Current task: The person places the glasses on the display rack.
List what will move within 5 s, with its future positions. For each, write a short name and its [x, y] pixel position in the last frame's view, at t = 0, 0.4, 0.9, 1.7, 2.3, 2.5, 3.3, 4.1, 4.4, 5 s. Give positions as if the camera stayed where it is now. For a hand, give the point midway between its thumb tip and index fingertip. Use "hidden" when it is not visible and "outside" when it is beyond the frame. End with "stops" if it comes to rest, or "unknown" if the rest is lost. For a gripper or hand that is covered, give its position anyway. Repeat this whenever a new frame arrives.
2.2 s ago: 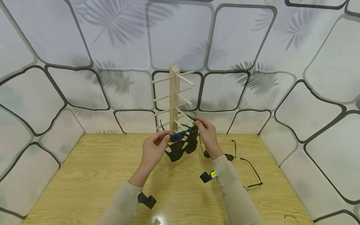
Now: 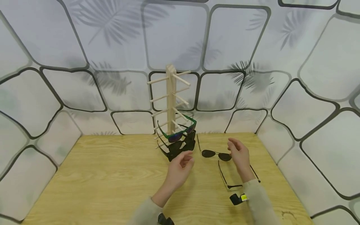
dark aviator sunglasses: [217, 154] [217, 154] [217, 154] [216, 154] [220, 157] [221, 158] [228, 156] [232, 147] [230, 144] [219, 137]
left hand: [194, 155] [201, 153] [205, 150] [203, 148] [203, 153] [204, 154] [211, 151] [214, 144] [211, 143] [199, 139]
right hand: [228, 139] [232, 146] [233, 150] [232, 152] [235, 152] [236, 153] [243, 149] [245, 137] [242, 133] [232, 125]

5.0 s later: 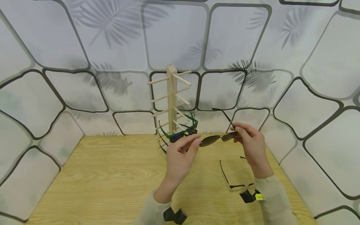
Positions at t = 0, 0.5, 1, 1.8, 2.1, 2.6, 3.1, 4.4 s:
dark aviator sunglasses: [220, 137] [209, 133] [200, 129] [191, 124] [190, 122] [187, 119] stops
left hand: [200, 139] [189, 138] [180, 135] [170, 129] [169, 127] stops
right hand: [233, 125] [222, 120] [213, 115] [204, 111] [202, 109] [201, 106] [201, 105] [198, 106]

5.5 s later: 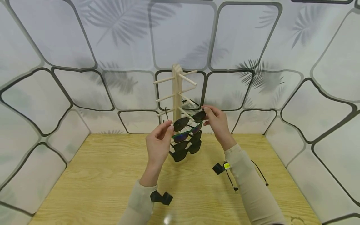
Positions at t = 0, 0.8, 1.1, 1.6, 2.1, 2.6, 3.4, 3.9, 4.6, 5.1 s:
thin-framed clear eyeglasses: [238, 188] [238, 188] [238, 188] [238, 188] [238, 188] [238, 188] [252, 189] [256, 190] [253, 189] [258, 189]
left hand: [173, 124] [184, 146] [200, 158] [217, 174] [228, 183] [231, 186] [235, 189] [236, 188] [236, 184] [235, 177]
right hand: [203, 107] [223, 119] [232, 130] [250, 149] [266, 162] [267, 168] [264, 176] [263, 177] [262, 177] [262, 169]

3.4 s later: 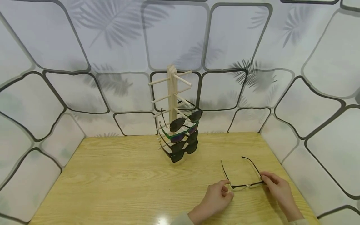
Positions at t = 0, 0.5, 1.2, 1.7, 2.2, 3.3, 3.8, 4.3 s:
thin-framed clear eyeglasses: [247, 186] [250, 186] [248, 185] [250, 182] [251, 176] [240, 152] [232, 142] [218, 133]
left hand: [232, 187] [233, 186] [233, 182] [232, 175] [228, 166] [212, 146] [205, 139] [195, 133]
right hand: [260, 173] [259, 174] [258, 174] [257, 167] [257, 156] [245, 128] [240, 121] [230, 113]

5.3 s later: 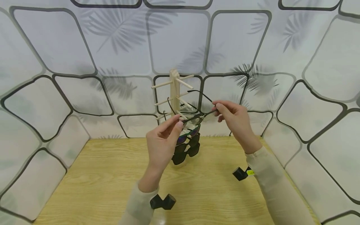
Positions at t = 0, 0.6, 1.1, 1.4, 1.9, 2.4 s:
thin-framed clear eyeglasses: [200, 116] [193, 111] [191, 107] stops
left hand: [181, 120] [172, 112] [171, 108] stops
right hand: [214, 104] [206, 99] [205, 96] [205, 95] [203, 95] [201, 96]

